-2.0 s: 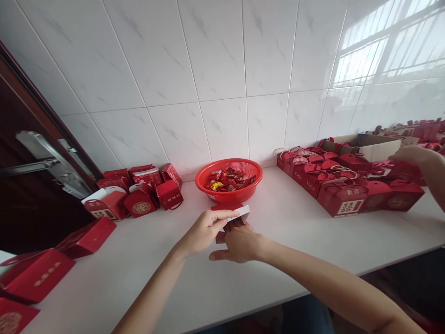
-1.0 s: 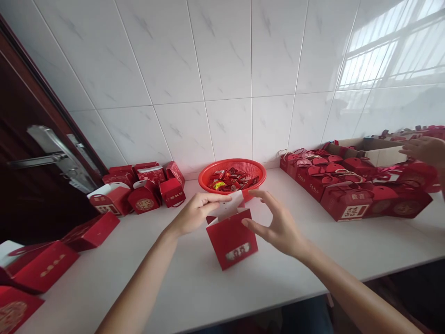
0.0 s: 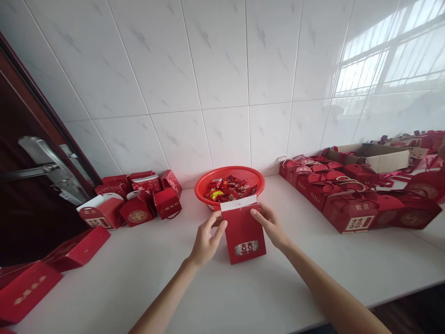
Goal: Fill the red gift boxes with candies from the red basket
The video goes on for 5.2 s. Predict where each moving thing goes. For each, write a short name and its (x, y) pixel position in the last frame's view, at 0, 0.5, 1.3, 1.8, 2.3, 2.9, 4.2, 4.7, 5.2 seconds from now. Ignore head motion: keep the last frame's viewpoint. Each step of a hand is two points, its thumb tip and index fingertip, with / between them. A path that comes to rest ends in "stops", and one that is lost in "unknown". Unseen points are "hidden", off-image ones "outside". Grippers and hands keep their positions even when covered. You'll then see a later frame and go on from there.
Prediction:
red gift box with cartoon couple picture: (243, 231) (244, 239) (372, 238) (376, 231) (382, 222) stops
red gift box with round gold emblem and cord handles: (168, 202) (168, 202) (168, 202) (168, 202) (168, 202) (171, 202) (227, 236) stops
left hand: (227, 221)/(229, 214) (225, 228)/(230, 221) (238, 246)/(246, 246) (243, 248)/(249, 252) (238, 243)/(243, 246) (171, 200)/(168, 191) (226, 215)/(230, 217) (227, 212)/(231, 214) (219, 216)/(226, 221)
right hand: (252, 210)/(246, 211) (253, 215)/(245, 213) (410, 227)/(419, 230) unknown

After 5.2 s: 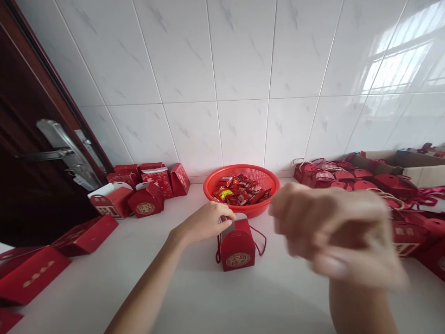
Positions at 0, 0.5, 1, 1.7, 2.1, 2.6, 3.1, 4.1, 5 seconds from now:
red gift box with round gold emblem and cord handles: (237, 246) (232, 253) (236, 257) (237, 254) (237, 253) stops
left hand: (229, 221)/(236, 227) (226, 248)/(234, 224) (234, 255)/(236, 225) (242, 252)/(237, 217) (243, 225)/(243, 214) unknown
right hand: (286, 242)/(288, 250) (237, 242)/(226, 249) (241, 252)/(240, 233) (258, 247)/(243, 223) (251, 183)/(250, 187) (252, 183)/(250, 184) (255, 182)/(252, 179) (251, 178)/(253, 177) (258, 177)/(259, 178)

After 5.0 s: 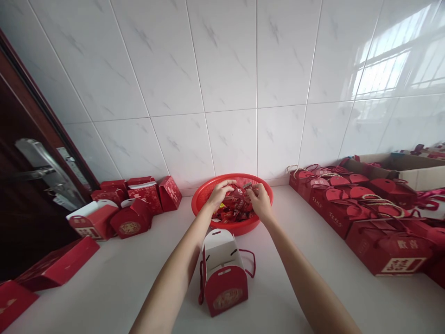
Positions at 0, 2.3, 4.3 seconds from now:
left hand: (233, 189)/(237, 183) (232, 195)/(227, 195) (222, 189)/(220, 191)

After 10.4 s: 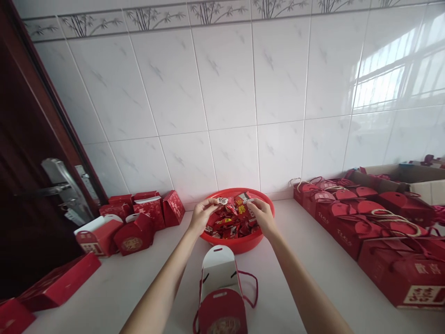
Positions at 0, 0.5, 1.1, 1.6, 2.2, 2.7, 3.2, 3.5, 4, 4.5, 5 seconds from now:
red gift box with round gold emblem and cord handles: (222, 298) (222, 298) (222, 298) (222, 298) (219, 305) (218, 306) (221, 296) (221, 290) (223, 278) (222, 279) (223, 275)
bunch of red wrapped candies: (242, 205) (229, 206) (223, 211) (223, 214) (222, 238) (213, 250) (203, 231) (210, 226) (225, 264) (220, 270) (221, 274)
red and white wrapped candy: (221, 201) (210, 210) (214, 213) (216, 216) (214, 244) (208, 269) hidden hidden hidden hidden hidden
left hand: (219, 206)/(218, 204) (212, 215)/(211, 204) (213, 215)/(210, 201) (208, 213)/(207, 201) (206, 266)/(204, 274) (196, 271)/(206, 270) (198, 267)/(207, 270) (202, 267)/(213, 264) (198, 262)/(216, 258) (199, 261)/(222, 255) (202, 260)/(223, 255)
right hand: (246, 201)/(248, 209) (235, 199)/(234, 203) (215, 208)/(222, 219) (214, 215)/(221, 220) (217, 245)/(232, 250) (217, 250)/(224, 266) (206, 231)/(219, 250) (213, 230)/(210, 232) (231, 255)/(224, 265) (238, 267)/(233, 277) (242, 271)/(233, 278)

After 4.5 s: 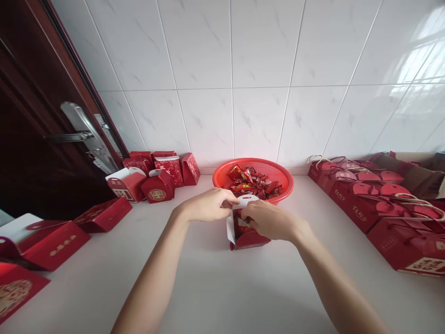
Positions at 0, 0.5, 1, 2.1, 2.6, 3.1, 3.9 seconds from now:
red gift box with round gold emblem and cord handles: (248, 227) (247, 225) (247, 227) (247, 227) (251, 235) (254, 241) (261, 242)
bunch of red wrapped candies: (243, 222) (243, 225) (244, 229) (244, 231) hidden hidden hidden
left hand: (226, 212)/(245, 210) (227, 211)/(245, 211) (229, 213)/(243, 212) (232, 213)/(241, 213) (247, 206)/(236, 220) unknown
right hand: (259, 222)/(256, 228) (262, 225)/(255, 229) (262, 231)/(262, 234) (252, 233)/(255, 236) (268, 232)/(263, 233) (267, 226)/(268, 230) (265, 228)/(261, 229)

